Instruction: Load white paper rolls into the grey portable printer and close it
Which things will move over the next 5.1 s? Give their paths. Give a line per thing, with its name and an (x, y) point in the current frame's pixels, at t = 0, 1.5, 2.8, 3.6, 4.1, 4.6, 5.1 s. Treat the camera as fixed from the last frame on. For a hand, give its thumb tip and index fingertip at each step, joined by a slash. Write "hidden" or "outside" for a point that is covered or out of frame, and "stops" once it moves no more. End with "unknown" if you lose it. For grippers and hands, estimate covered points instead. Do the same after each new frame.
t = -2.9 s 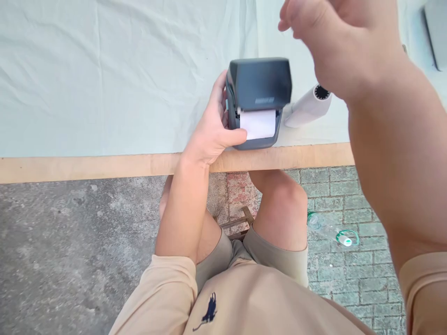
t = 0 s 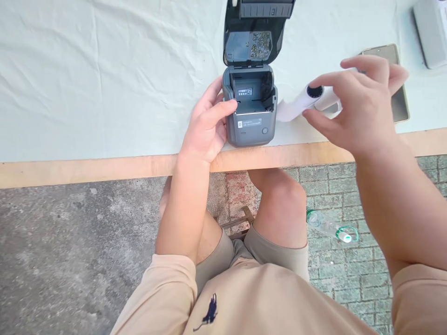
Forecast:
white paper roll with wide black core: (305, 101) (315, 58) (247, 102) (256, 128) stops
left hand: (240, 102)/(241, 71) (240, 98)/(239, 75) (238, 93)/(243, 77) (251, 124)/(238, 73) (231, 90)/(235, 71) (233, 91)/(225, 62) (243, 99)/(230, 61)
right hand: (307, 112)/(311, 90) (302, 81)/(307, 18) (257, 107)/(268, 125) (321, 52)/(268, 39) unknown

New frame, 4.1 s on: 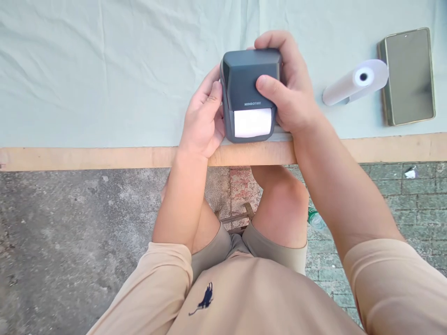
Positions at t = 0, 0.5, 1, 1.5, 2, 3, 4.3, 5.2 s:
white paper roll with wide black core: (252, 122) (252, 122) (252, 122) (253, 87) (240, 91) (271, 64) (230, 97) (236, 106)
left hand: (226, 81)/(233, 60) (229, 81)/(224, 50) (238, 90)/(228, 48) (234, 90)/(229, 57) (236, 89)/(233, 63) (220, 66)/(229, 68) (230, 44)/(211, 6) (242, 106)/(241, 54)

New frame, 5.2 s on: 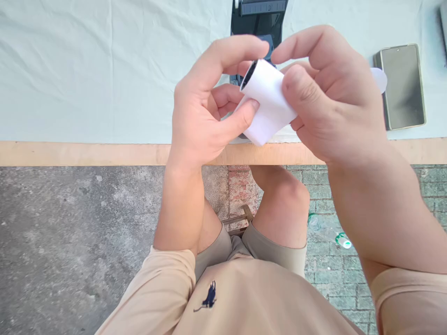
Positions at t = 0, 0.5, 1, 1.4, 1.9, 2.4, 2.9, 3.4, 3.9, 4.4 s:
grey portable printer: (261, 48) (261, 48) (261, 48) (261, 48) (261, 48) (261, 48) (261, 48) (261, 48) (249, 75) (238, 100)
white paper roll with narrow core: (379, 80) (379, 80) (379, 80) (379, 80) (364, 83) (357, 84) (354, 85) (362, 68) (289, 81) (298, 87)
white paper roll with wide black core: hidden hidden hidden hidden (317, 77) (311, 77) (328, 59) stops
left hand: (258, 104)/(264, 54) (283, 112)/(257, 53) (279, 121)/(268, 69) (290, 122)/(280, 61) (298, 127)/(291, 55) (275, 96)/(265, 75) (256, 96)/(255, 85) (238, 93)/(224, 91) unknown

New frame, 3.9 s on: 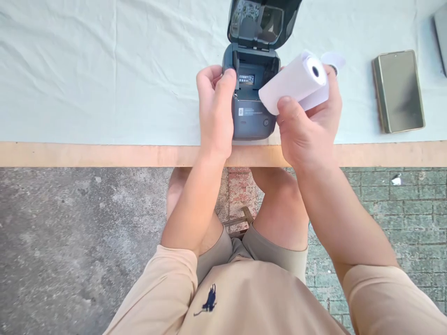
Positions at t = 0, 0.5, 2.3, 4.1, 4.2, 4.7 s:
grey portable printer: (254, 101) (246, 103) (241, 109) (253, 96) (253, 96) (250, 97)
white paper roll with narrow core: (293, 84) (303, 89) (240, 95) (256, 116) stops
right hand: (280, 98)/(296, 79) (282, 114)/(289, 83) (254, 99)/(254, 110) (267, 82)/(265, 57) (270, 79)/(268, 55) (264, 94)/(262, 53)

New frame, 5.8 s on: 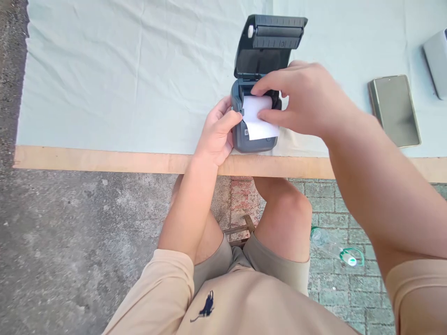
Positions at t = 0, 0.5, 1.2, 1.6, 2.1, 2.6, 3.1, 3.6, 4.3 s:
white paper roll with narrow core: (258, 111) (296, 88) (350, 114) hidden hidden hidden (348, 118) stops
white paper roll with wide black core: (320, 99) (320, 99) (320, 99) (316, 100) (307, 121) (261, 111) (256, 114) (263, 137) (263, 137)
left hand: (242, 112)/(246, 99) (240, 111)/(243, 97) (241, 111)/(246, 102) (241, 111)/(246, 102) (243, 111)/(245, 104) (243, 113)/(247, 98) (246, 114)/(247, 98) (256, 127)/(248, 97) (234, 101)/(249, 91)
right hand: (264, 110)/(253, 103) (312, 104)/(304, 83) (334, 128)/(363, 98) (313, 108)/(335, 88) (321, 125)/(326, 89) (267, 111)/(248, 94) (258, 135)/(259, 127) unknown

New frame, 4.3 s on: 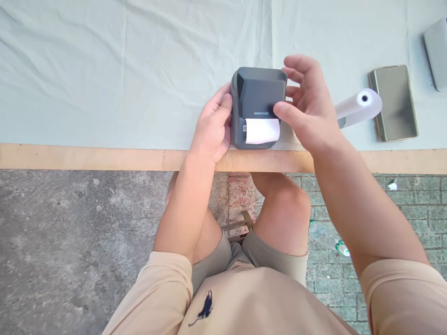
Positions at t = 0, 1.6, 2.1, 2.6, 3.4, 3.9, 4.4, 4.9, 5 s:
white paper roll with narrow core: (355, 107) (355, 107) (355, 107) (355, 107) (355, 96) (256, 92) (250, 106) (258, 111) (259, 110)
white paper roll with wide black core: (262, 130) (324, 98) (304, 89) stops
left hand: (231, 91)/(246, 80) (241, 87)/(252, 81) (245, 87)/(252, 91) (245, 91)/(251, 87) (242, 88)/(252, 81) (241, 88)/(250, 82) (242, 91)/(247, 85) (252, 122)/(247, 85) (253, 124)/(249, 86)
right hand: (269, 113)/(279, 68) (325, 94)/(313, 100) (311, 102)/(300, 85) (412, 87)/(416, 62) (330, 119)/(366, 61) (261, 98)/(253, 92) (269, 110)/(260, 116) (300, 49)/(287, 7) (301, 53)/(297, 11)

